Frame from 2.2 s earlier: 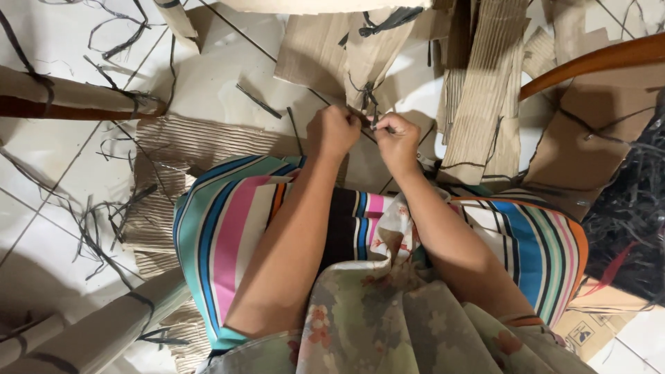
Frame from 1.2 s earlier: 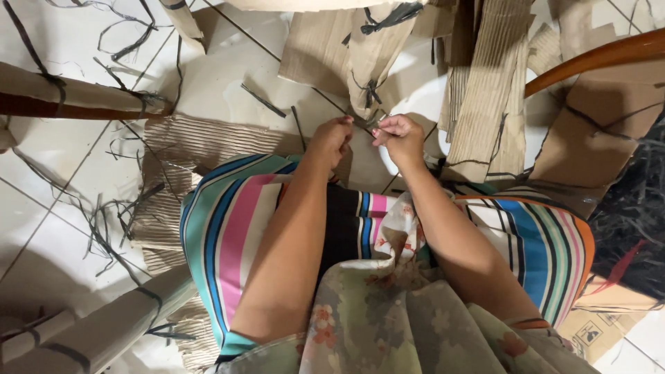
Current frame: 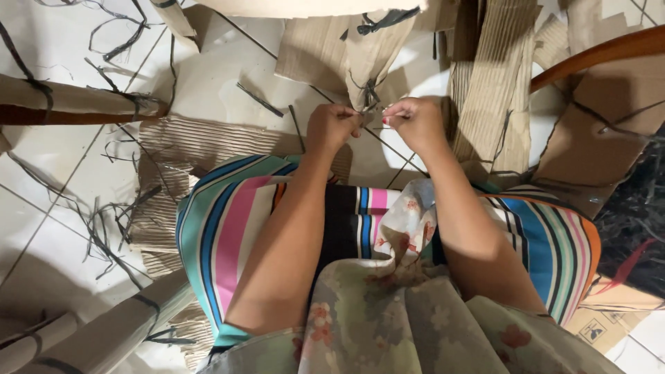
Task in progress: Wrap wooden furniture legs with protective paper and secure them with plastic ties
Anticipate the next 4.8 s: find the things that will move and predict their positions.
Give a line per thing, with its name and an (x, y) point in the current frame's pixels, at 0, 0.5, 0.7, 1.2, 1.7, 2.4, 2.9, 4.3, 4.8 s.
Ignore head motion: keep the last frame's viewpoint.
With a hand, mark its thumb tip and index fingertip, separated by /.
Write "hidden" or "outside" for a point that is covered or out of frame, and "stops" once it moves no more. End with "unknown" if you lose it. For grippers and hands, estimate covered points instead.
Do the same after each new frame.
black plastic tie: (371, 112) (366, 111) (366, 110) (362, 118) (362, 126) (366, 116) (366, 115) (372, 113) (373, 108)
left hand: (358, 120)/(360, 116) (359, 120)/(359, 116) (357, 119)/(357, 116) (358, 126)/(353, 118) (360, 131)/(356, 120) (368, 124)/(350, 124) (365, 126)/(356, 122) (361, 121)/(360, 130) (356, 115)/(344, 119)
right hand: (389, 119)/(384, 111) (373, 115)/(372, 111) (375, 110)/(374, 110) (360, 127)/(362, 125) (357, 134)/(366, 128) (365, 124)/(367, 117) (365, 120)/(368, 118) (372, 129)/(376, 119) (381, 114)/(377, 111)

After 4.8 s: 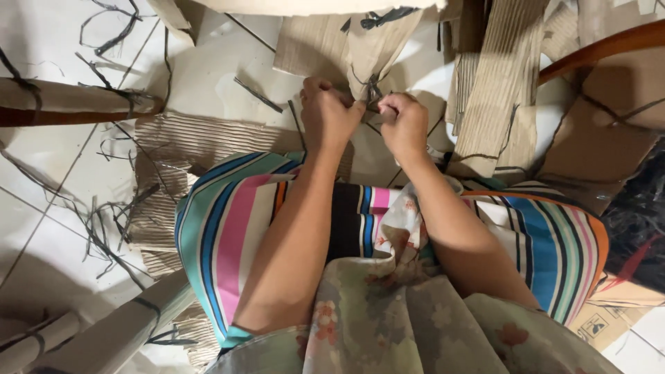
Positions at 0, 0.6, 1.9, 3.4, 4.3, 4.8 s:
black plastic tie: (374, 100) (373, 94) hidden hidden hidden (234, 67)
cardboard-wrapped table: (359, 6) (359, 6) outside outside hidden outside
wide flat cardboard sheet: (315, 48) (315, 48) (315, 48) (341, 47) (351, 72) (381, 106)
left hand: (357, 107)/(344, 111) (348, 174)/(346, 167) (232, 87)/(211, 58) (249, 47)/(235, 26) outside (314, 75)/(250, 59)
right hand: (383, 106)/(379, 103) (386, 87)/(399, 56) (294, 93)/(281, 104) (367, 72)/(378, 60) (385, 141)/(379, 129) (420, 174)/(420, 145)

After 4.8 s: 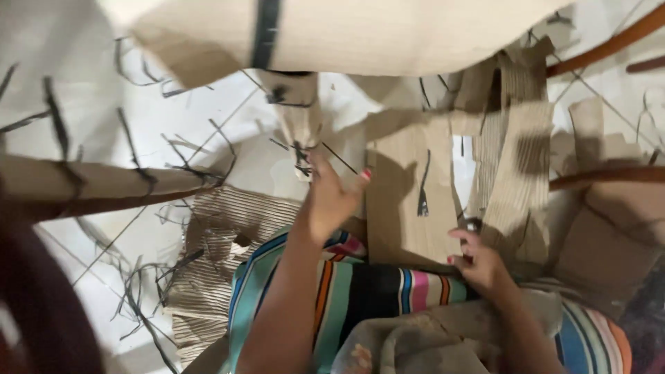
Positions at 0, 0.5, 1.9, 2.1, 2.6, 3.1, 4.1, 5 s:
black plastic tie: (302, 161) (293, 147) (309, 161) stops
cardboard-wrapped table: (343, 36) (285, 26) outside stops
wide flat cardboard sheet: (410, 192) (408, 186) outside outside outside outside stops
bunch of corrugated cardboard strips: (509, 166) (509, 166) (509, 166) (509, 166) (509, 166) (509, 166) (506, 157) (426, 150)
torn cardboard strip: hidden hidden hidden hidden hidden hidden (518, 163) (464, 214)
left hand: (373, 178)/(316, 155) (348, 150)/(313, 136) (433, 275)/(454, 258) (464, 284)/(490, 278) (602, 360)/(629, 361) (620, 368)/(638, 366) (549, 312)/(572, 306) (548, 306)/(562, 306)
right hand: (447, 259)/(446, 232) (444, 253)/(443, 223) outside outside outside (575, 292)/(598, 271) (502, 216)/(539, 212) (541, 223)/(544, 212)

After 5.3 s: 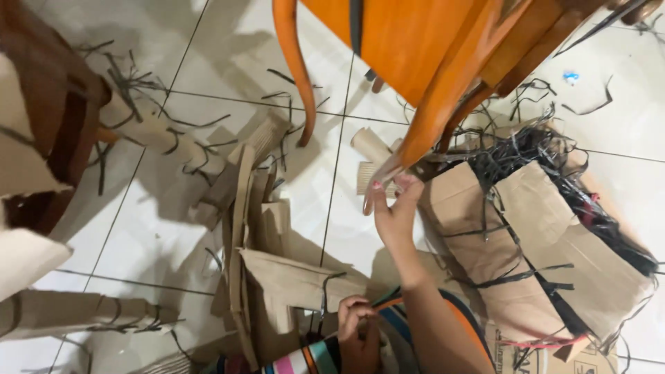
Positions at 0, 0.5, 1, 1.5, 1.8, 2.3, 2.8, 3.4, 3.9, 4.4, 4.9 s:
orange wooden table: (436, 47) (443, 51) (446, 64) (446, 78) (435, 89) (403, 133) (397, 143) (395, 175) stops
torn cardboard strip: (301, 283) (301, 283) (301, 283) (301, 283) (301, 283) (301, 283) (301, 283) (281, 266) (278, 252) (284, 246) (258, 248)
left hand: (369, 321)/(377, 317) (365, 317)/(376, 314) (367, 322)/(382, 318) (372, 325)/(385, 322) (374, 328)/(387, 326) (374, 338)/(381, 347) (371, 338)/(377, 324) (325, 353)/(319, 341) (296, 335)/(273, 300) (285, 315)/(263, 288) (275, 319)/(265, 306)
right hand: (382, 185)/(400, 181) (395, 182)/(387, 171) (397, 198)/(387, 183) (394, 222)/(381, 206) (386, 234)/(375, 219) (350, 265)/(341, 257) (333, 265)/(356, 238) (301, 279)/(305, 244) (296, 281)/(299, 261) (300, 282)/(306, 261) (283, 281)/(297, 235)

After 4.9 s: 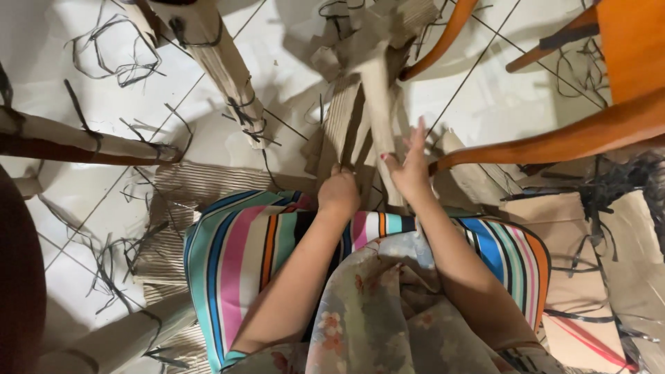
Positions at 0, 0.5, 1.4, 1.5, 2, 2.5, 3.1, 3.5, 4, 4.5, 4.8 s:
torn cardboard strip: (381, 114) (356, 94) stops
tapered cardboard piece: hidden (356, 164) (488, 216) (520, 210) (525, 148) (503, 130) (439, 122) (457, 148) (444, 148) (431, 143) (427, 140)
long corrugated cardboard strip: hidden hidden (353, 149) (353, 149) (353, 149) (353, 149) (353, 149) (327, 147) (296, 135) (298, 142) (293, 141)
left hand: (349, 190)/(342, 176) (349, 173)/(350, 149) (406, 219)/(438, 213) (454, 226)/(464, 208) (480, 167)/(479, 131) (456, 158)/(461, 120) (407, 163)/(395, 125) (367, 206)/(376, 180) (325, 201)/(330, 179) (334, 208)/(337, 210) (318, 201)/(319, 195)
right hand: (383, 157)/(424, 119) (374, 181)/(361, 143) (456, 233)/(483, 170) (499, 227)/(517, 192) (514, 158)/(544, 148) (497, 145)/(519, 139) (441, 134)/(460, 123) (457, 146)/(468, 145) (448, 151)/(459, 142) (429, 153)/(462, 124) (428, 151)/(445, 132)

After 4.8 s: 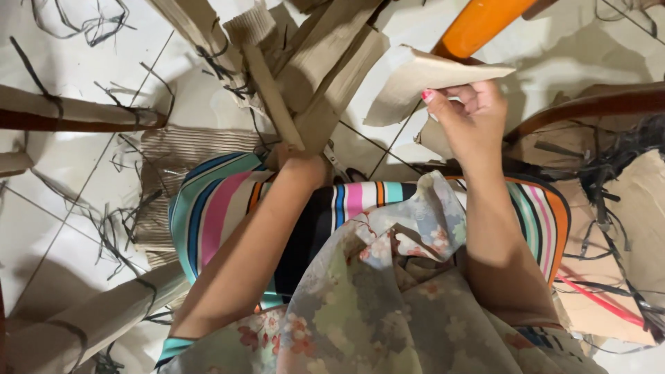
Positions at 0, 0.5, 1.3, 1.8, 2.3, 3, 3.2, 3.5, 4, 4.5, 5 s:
tapered cardboard piece: (426, 81) (435, 79) (444, 69) (449, 72) (452, 70) (436, 75) (446, 93) (445, 95) (486, 45) (465, 29) (446, 36)
short black plastic tie: hidden hidden (315, 116) (434, 97) (437, 103) (472, 119) hidden hidden hidden hidden outside
left hand: (310, 161)/(314, 154) (264, 134)/(275, 139) (306, 105)/(320, 108) (420, 94)/(437, 70) (418, 106)/(430, 73) (424, 87)/(393, 33) (429, 108)/(414, 80) (431, 102)/(431, 88) (430, 53)/(441, 54) (443, 30)/(431, 28) (447, 24)/outside
right hand: (427, 94)/(448, 69) (436, 92)/(455, 72) (434, 90)/(449, 74) (432, 88)/(448, 79) (448, 128)/(457, 113) (434, 115)/(452, 90) (449, 110)/(459, 94) (464, 139)/(478, 100) (506, 56)/(510, 59) (509, 27)/(523, 3) (472, 42)/(469, 8)

